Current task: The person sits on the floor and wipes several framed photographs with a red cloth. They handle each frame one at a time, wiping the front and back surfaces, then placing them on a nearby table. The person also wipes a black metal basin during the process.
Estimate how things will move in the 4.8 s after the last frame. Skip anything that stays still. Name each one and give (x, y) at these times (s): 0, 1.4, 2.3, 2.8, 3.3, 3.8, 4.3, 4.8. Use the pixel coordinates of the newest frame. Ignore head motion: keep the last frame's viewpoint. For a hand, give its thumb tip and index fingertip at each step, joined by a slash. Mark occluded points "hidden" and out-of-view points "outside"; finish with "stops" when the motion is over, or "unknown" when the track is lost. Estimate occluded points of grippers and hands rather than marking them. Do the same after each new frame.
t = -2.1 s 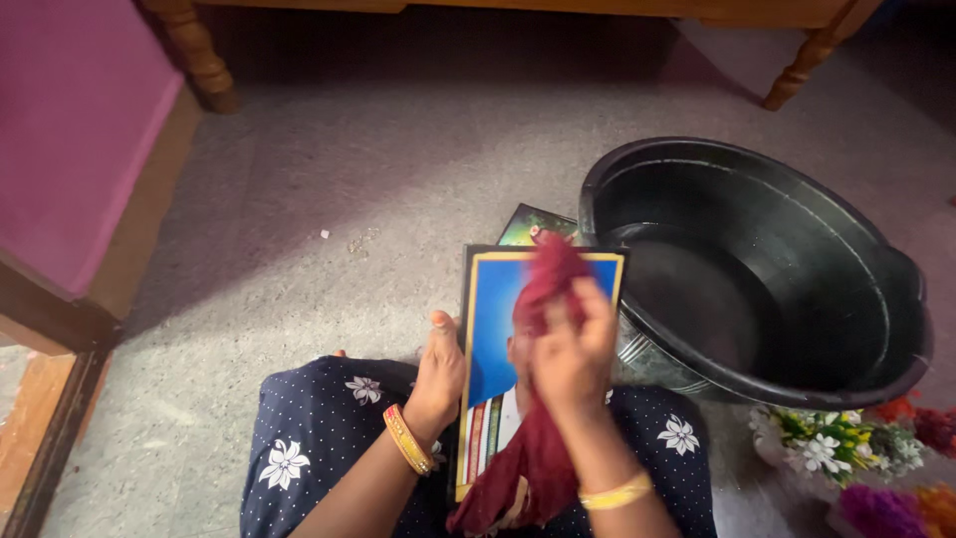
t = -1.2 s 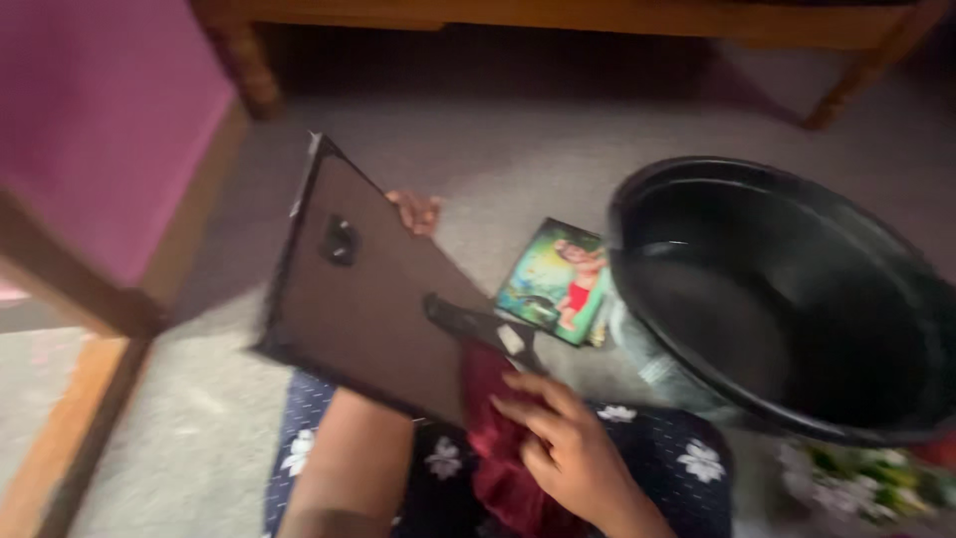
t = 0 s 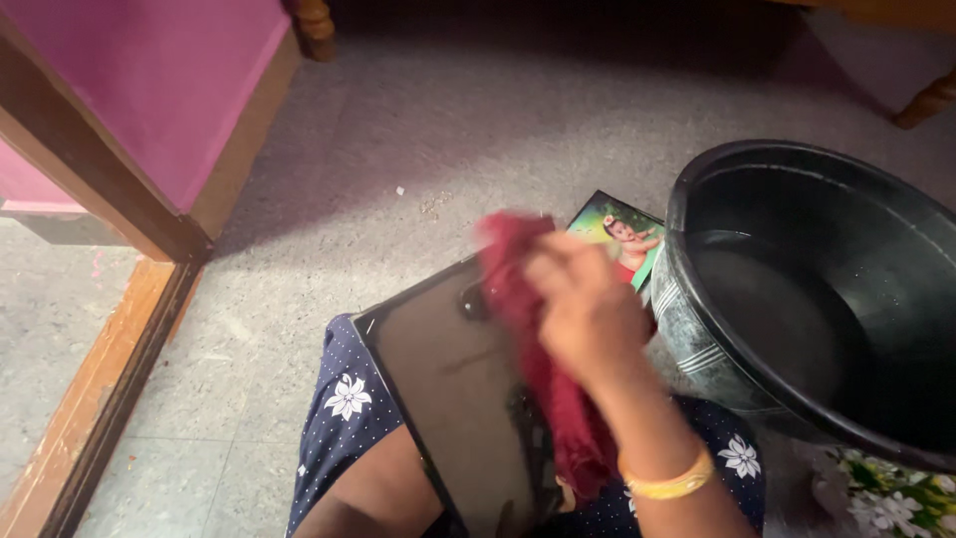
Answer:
red cloth: (541, 351) (512, 376) (505, 413) (513, 431) (517, 390) (615, 324) (452, 317) (610, 382)
framed portrait of a man on blue background: (475, 396) (504, 432) (510, 437) (505, 443) (493, 435) (475, 394) (500, 295) (443, 291)
left hand: (503, 236)/(536, 249) (500, 273)/(520, 253) (451, 310)/(440, 310) (511, 270)/(534, 277) (510, 282)/(538, 297) (504, 242)/(533, 261) (500, 148)/(528, 174) (433, 125)/(465, 145)
right hand: (551, 286)/(527, 263) (522, 324)/(498, 275) (451, 311)/(441, 299) (460, 341)/(459, 324) (509, 290)/(494, 283) (702, 235)/(695, 237) (424, 386)/(411, 316) (655, 394)/(633, 362)

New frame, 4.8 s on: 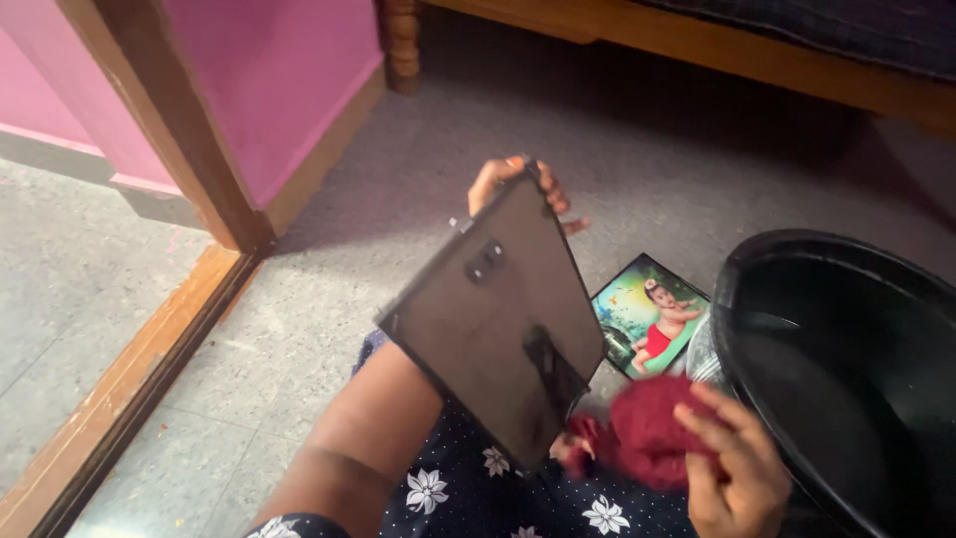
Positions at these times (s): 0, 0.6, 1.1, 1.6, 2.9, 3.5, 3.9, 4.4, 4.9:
red cloth: (650, 430) (579, 379) (608, 340) (491, 309) (694, 381) (492, 321) (560, 403) (550, 230) (634, 394)
framed portrait of a man on blue background: (500, 314) (519, 353) (529, 343) (555, 320) (501, 273) (550, 292) (514, 286) (532, 317) (502, 287)
left hand: (517, 162)/(543, 184) (574, 202)/(591, 226) (571, 190)/(588, 208) (575, 181)/(590, 207) (449, 131)/(477, 150) (516, 151)/(539, 164) (454, 140)/(485, 151) (522, 164)/(551, 183) (471, 138)/(490, 151)
right hand: (695, 451)/(676, 413) (556, 299)/(541, 280) (627, 282)/(611, 257) (526, 358)/(507, 324) (733, 364)/(734, 333) (494, 289)/(536, 228) (598, 351)/(613, 332) (564, 278)/(580, 233) (679, 393)/(678, 358)

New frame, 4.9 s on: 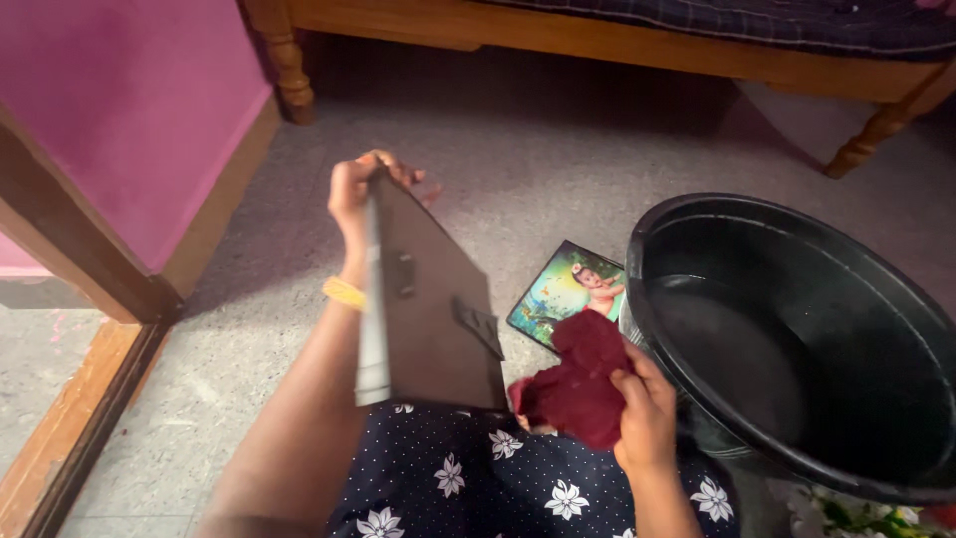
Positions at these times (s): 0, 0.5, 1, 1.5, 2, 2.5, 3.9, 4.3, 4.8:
red cloth: (578, 384) (717, 411) (541, 309) (563, 392) (613, 332) (807, 415) outside outside outside
framed portrait of a man on blue background: (426, 306) (528, 339) (481, 317) (524, 233) (526, 258) (662, 287) outside outside outside
left hand: (365, 162)/(387, 172) (531, 180)/(510, 207) (600, 137)/(559, 154) (434, 75)/(433, 126) (468, 48)/(428, 119) (659, 86)/(601, 137) outside outside outside
right hand: (617, 374)/(613, 340) (821, 428)/(846, 374) (570, 262)/(620, 224) (624, 352)/(640, 327) (640, 339)/(662, 302) outside outside outside outside

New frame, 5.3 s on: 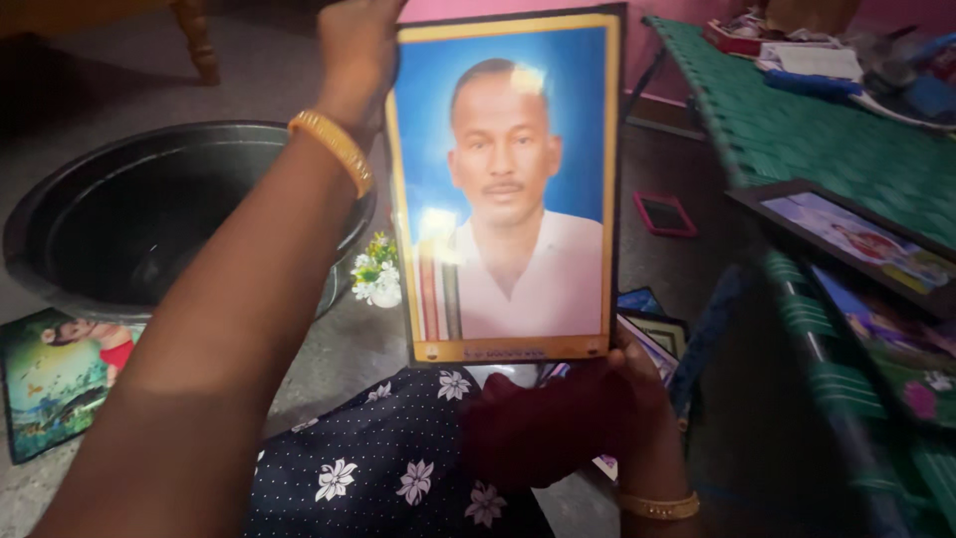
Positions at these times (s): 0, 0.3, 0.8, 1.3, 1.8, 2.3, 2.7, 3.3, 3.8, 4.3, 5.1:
red cloth: (545, 426) (574, 433) (728, 318) (764, 264) (497, 288) (248, 416) (220, 479) (152, 381) outside outside outside
framed portrait of a man on blue background: (505, 191) (601, 185) (930, 235) outside hidden hidden hidden hidden hidden hidden hidden
framed photo of a baby in a green forest: (72, 374) (72, 374) (72, 374) (72, 374) (72, 374) (72, 374) (115, 351) outside outside outside outside
left hand: outside/(395, 25) outside/(535, 16) (385, 182)/(426, 224) (275, 255)/(307, 281) (166, 310)/(180, 320) (104, 419)/(113, 432) (82, 415)/(93, 416) outside outside outside outside
right hand: (613, 347)/(585, 318) (648, 344)/(632, 328) (884, 272)/(876, 261) (942, 215)/outside (567, 186)/(591, 169) (252, 309)/(252, 323) (245, 489)/(212, 427) (214, 332)/(151, 276) outside outside outside

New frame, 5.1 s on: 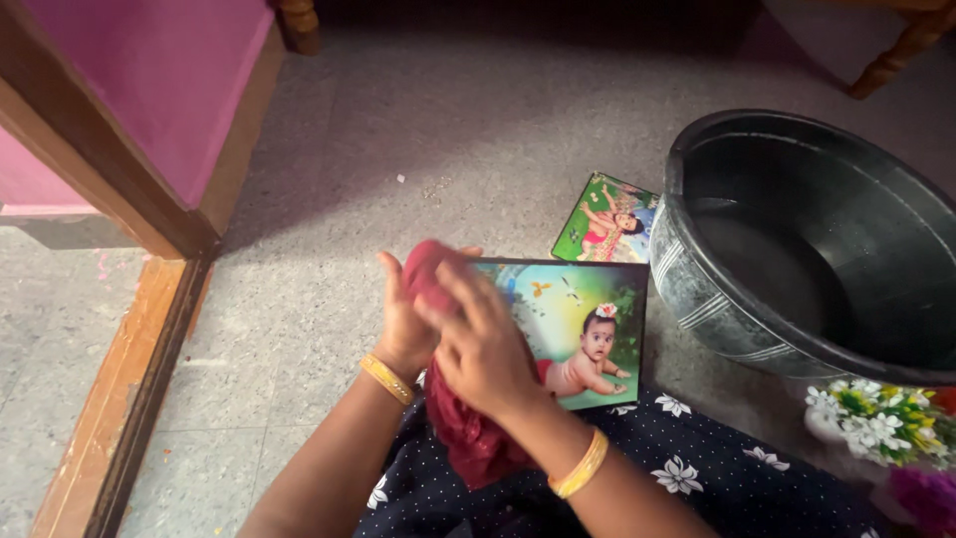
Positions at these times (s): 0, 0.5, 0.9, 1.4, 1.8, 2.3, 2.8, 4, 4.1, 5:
red cloth: (456, 381) (464, 442) (485, 355) (589, 293) (598, 300) (666, 317) (557, 292) (694, 349) (625, 313) (570, 352)
framed photo of a baby in a green forest: (545, 332) (545, 329) (608, 296) (652, 245) (670, 195) (661, 187) (708, 225) (570, 346) (572, 371) (573, 408)
left hand: (373, 250)/(471, 246) (444, 261)/(465, 258) (451, 239)/(485, 224) (431, 212)/(476, 202) (430, 174)/(470, 162) (433, 157)/(471, 147) (456, 193)/(496, 188) (510, 178)/(518, 187) (514, 207)/(536, 203) (529, 320)/(551, 271)
right hand: (441, 334)/(420, 297) (499, 463)/(478, 456) (451, 338)/(446, 279) (613, 270)/(612, 218) (608, 327)/(616, 276) (686, 339)/(704, 293) (589, 238)/(567, 195) (717, 313)/(757, 284) (635, 281)/(670, 249) (565, 347)/(573, 321)

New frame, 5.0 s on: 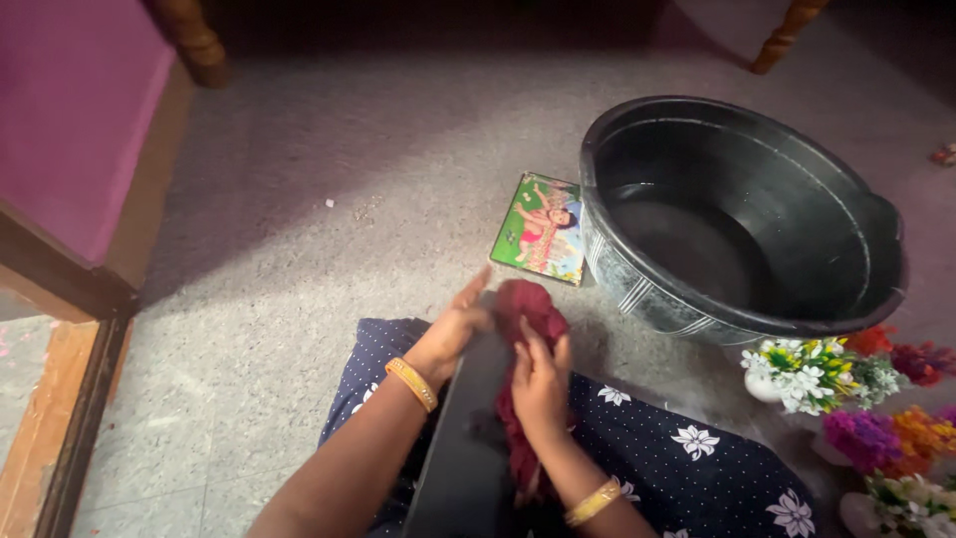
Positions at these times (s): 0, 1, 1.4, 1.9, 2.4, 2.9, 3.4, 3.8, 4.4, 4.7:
red cloth: (526, 351) (586, 356) (594, 362) (614, 300) (664, 243) (497, 116) (543, 140) (608, 215) (571, 93) (583, 109)
framed photo of a baby in a green forest: (471, 433) (535, 447) (546, 457) (549, 416) (478, 256) (504, 234) (521, 240) (522, 236) (535, 227) (538, 230)
left hand: (475, 327)/(490, 275) (561, 297)/(554, 255) (593, 309)/(581, 327) (540, 423)/(520, 403) (410, 236)/(417, 264) (462, 203)/(464, 230) (486, 220)/(475, 246) (454, 233)/(466, 250) (492, 226)/(496, 243) (504, 231)/(498, 256)
right hand: (521, 346)/(526, 320) (584, 295)/(574, 308) (604, 293)/(592, 317) (664, 242)/(654, 269) (747, 153)/(713, 186) (500, 94)/(516, 54) (474, 117)/(481, 54) (622, 148)/(634, 112) (574, 74)/(584, 13) (602, 87)/(614, 26)

